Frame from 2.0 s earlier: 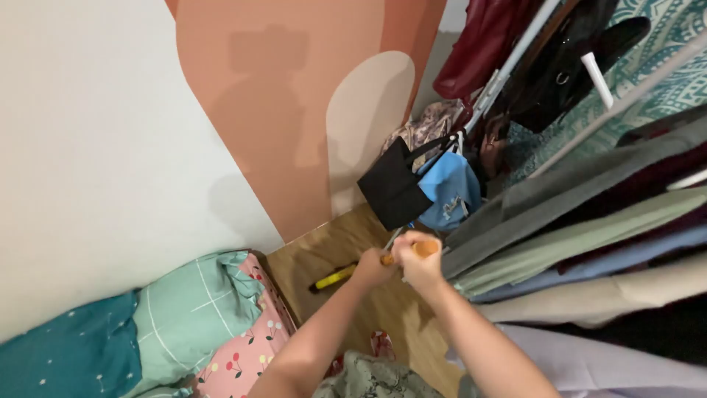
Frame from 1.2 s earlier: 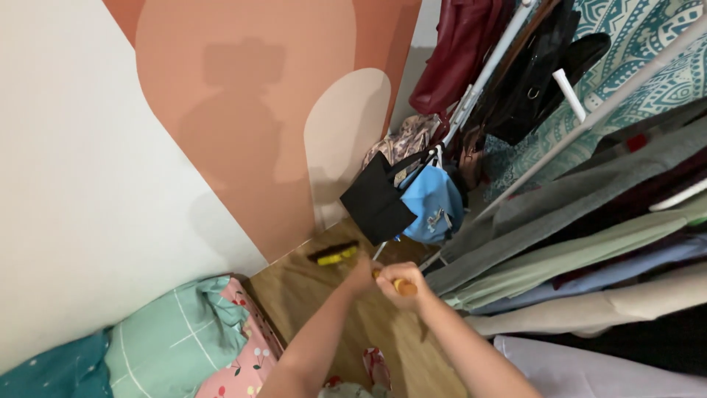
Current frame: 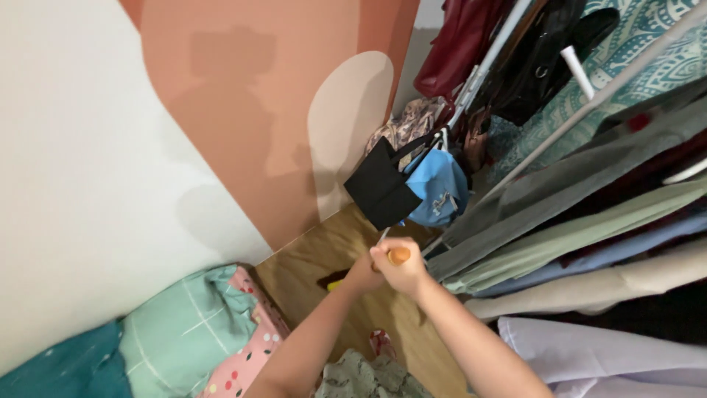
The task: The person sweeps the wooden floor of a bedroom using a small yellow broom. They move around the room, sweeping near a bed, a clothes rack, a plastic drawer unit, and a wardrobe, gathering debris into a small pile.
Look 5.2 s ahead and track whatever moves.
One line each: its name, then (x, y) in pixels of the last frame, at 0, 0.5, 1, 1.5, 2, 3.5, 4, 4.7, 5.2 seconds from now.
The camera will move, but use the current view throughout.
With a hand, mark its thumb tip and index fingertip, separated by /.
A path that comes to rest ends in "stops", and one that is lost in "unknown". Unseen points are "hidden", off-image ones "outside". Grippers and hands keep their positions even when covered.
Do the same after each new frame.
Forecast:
yellow broom with orange-tipped handle: (373, 266) (330, 268) (343, 317) (332, 323) (367, 377) (390, 372) (458, 390) (478, 396) outside
left hand: (399, 270)/(396, 253) (343, 271)/(342, 263) (361, 308)/(357, 300) (341, 310)/(336, 310) (378, 352)/(372, 358) (392, 350)/(386, 348) (459, 370)/(454, 368) (478, 384)/(469, 375) outside/(510, 388)
right hand: (374, 252)/(378, 266) (323, 279)/(336, 290) (334, 311)/(345, 321) (340, 357)/(350, 363) (369, 387)/(379, 390) outside outside outside outside

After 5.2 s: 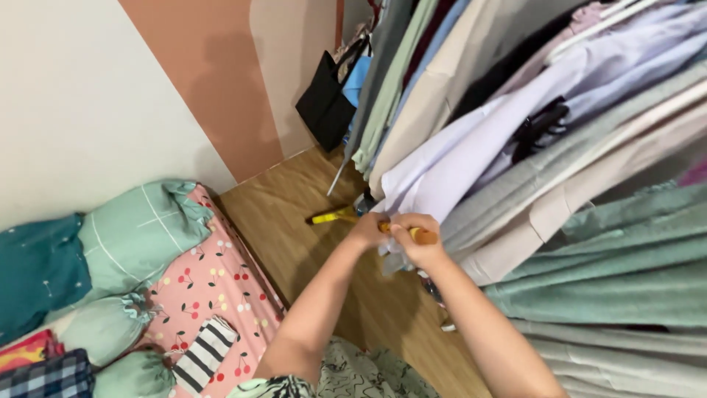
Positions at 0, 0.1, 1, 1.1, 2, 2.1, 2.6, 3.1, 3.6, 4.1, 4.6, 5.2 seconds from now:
yellow broom with orange-tipped handle: (383, 227) (384, 236) (418, 272) (421, 275) (453, 299) (459, 303) (487, 314) (497, 335) (488, 309) (427, 306) (430, 298) (331, 301)
left hand: (394, 239)/(394, 223) (392, 245)/(392, 230) (418, 276)/(422, 267) (423, 284)/(427, 271) (456, 309)/(459, 294) (461, 312)/(464, 300) (497, 329)/(482, 320) (493, 341)/(497, 326) (496, 318)/(476, 311) (438, 309)/(432, 307) (444, 292)/(428, 299) (344, 291)/(341, 294)
right hand: (392, 223)/(396, 237) (393, 236)/(397, 247) (431, 283)/(432, 294) (435, 281)/(435, 294) (470, 302)/(473, 317) (474, 305)/(477, 318) (509, 312)/(510, 328) (517, 327)/(516, 343) (513, 312)/(516, 335) (438, 311)/(439, 324) (439, 293)/(453, 321) (334, 316)/(340, 325)

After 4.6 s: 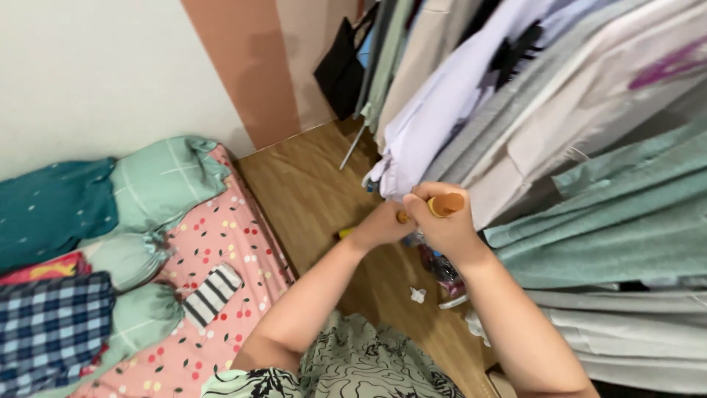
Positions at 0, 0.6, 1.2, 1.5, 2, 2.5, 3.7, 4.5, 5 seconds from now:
yellow broom with orange-tipped handle: (402, 217) (319, 231) (314, 209) (309, 223) (298, 227) (247, 174) (147, 143) (124, 205) (167, 193)
left hand: (421, 223)/(406, 229) (335, 232)/(333, 236) (334, 212)/(327, 214) (326, 228)/(324, 228) (320, 229)/(318, 237) (276, 173)/(269, 181) (168, 141)/(172, 149) (124, 198)/(137, 204) (164, 205)/(181, 215)
right hand: (404, 198)/(413, 220) (316, 231)/(320, 239) (305, 202)/(323, 216) (303, 218)/(317, 228) (282, 207)/(289, 215) (191, 122)/(206, 130) (60, 112)/(74, 110) (10, 215)/(19, 211) (106, 177)/(105, 167)

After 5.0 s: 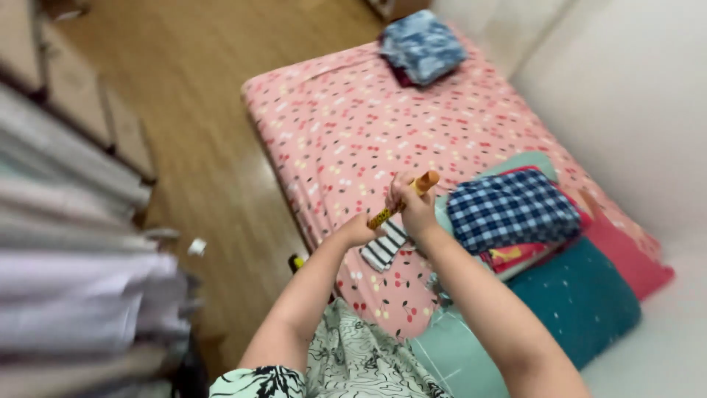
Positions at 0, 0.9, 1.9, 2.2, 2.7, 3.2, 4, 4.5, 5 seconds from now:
yellow broom with orange-tipped handle: (373, 223) (295, 244) (260, 200) (257, 163) (266, 140) (255, 97) (220, 186) (200, 161) (191, 198)
left hand: (389, 238)/(377, 236) (316, 240)/(314, 250) (290, 199)/(288, 206) (283, 165)/(282, 173) (288, 152)/(286, 157) (282, 115)/(277, 120) (240, 187)/(244, 197) (225, 167)/(228, 176) (210, 203)/(218, 206)
right hand: (393, 185)/(400, 199) (269, 204)/(281, 222) (237, 165)/(247, 183) (241, 114)/(250, 135) (236, 81)/(247, 94) outside/(237, 12) (173, 144)/(200, 143) (140, 64)/(170, 73) (145, 150)/(168, 151)

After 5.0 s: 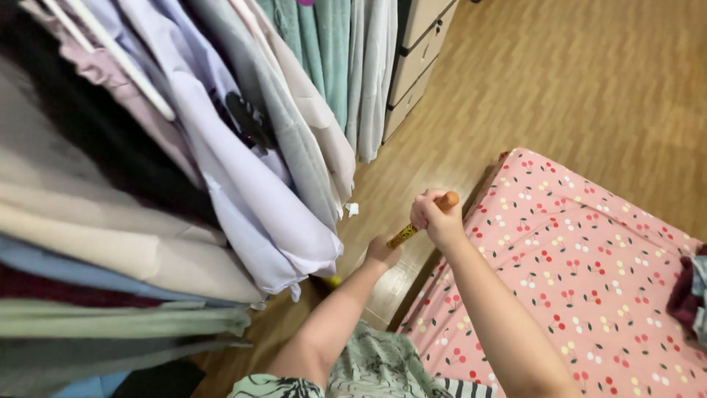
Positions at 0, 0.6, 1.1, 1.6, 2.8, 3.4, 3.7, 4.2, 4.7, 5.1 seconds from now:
yellow broom with orange-tipped handle: (395, 240) (417, 166) (404, 170) (439, 130) (444, 119) (438, 113) (459, 120) (478, 121) (497, 153) (501, 180)
left hand: (400, 244)/(400, 249) (427, 184)/(417, 180) (403, 187)/(397, 188) (446, 151)/(427, 153) (443, 138)/(437, 138) (436, 145)/(426, 139) (461, 145)/(456, 148) (480, 151)/(470, 154) (494, 177)/(489, 183) (496, 205)/(488, 204)
right hand: (417, 196)/(429, 215) (454, 86)/(461, 105) (423, 123)/(435, 132) (476, 56)/(488, 63) (477, 71)/(481, 85) (483, 56)/(486, 70) (476, 78)/(482, 94) (538, 70)/(535, 85) (536, 113)/(538, 126) (574, 143)/(574, 153)

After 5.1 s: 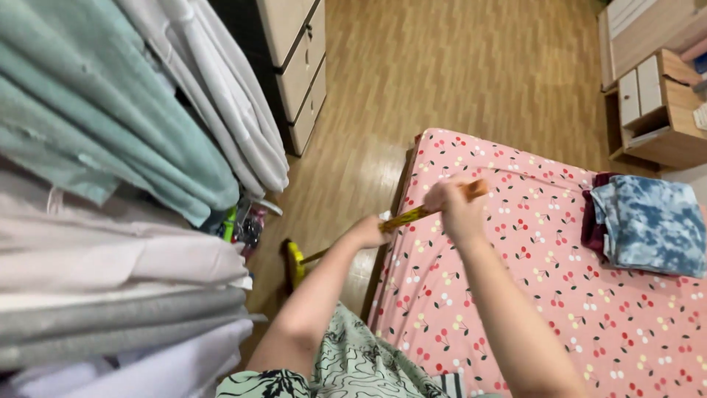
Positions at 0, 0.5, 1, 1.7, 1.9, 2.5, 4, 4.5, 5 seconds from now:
yellow broom with orange-tipped handle: (387, 226) (411, 247) (428, 187) (428, 149) (424, 146) (439, 115) (473, 90) (481, 58) (410, 64)
crumpled white paper scrap: (386, 216) (386, 216) (386, 216) (386, 216) (386, 216) (404, 135) (474, 40) (450, 60) (417, 77)
left hand: (396, 240)/(390, 237) (419, 255)/(413, 256) (436, 200)/(428, 203) (436, 168)/(432, 170) (436, 169)/(426, 172) (441, 138)/(440, 140) (465, 120)/(459, 124) (477, 85)/(471, 90) (415, 86)/(407, 97)
right hand: (435, 188)/(437, 202) (423, 226)/(436, 246) (469, 101)/(474, 114) (453, 91)/(455, 117) (460, 59)/(464, 83) (458, 74)/(462, 90) (506, 13)/(516, 29) (515, 6)/(517, 19) outside

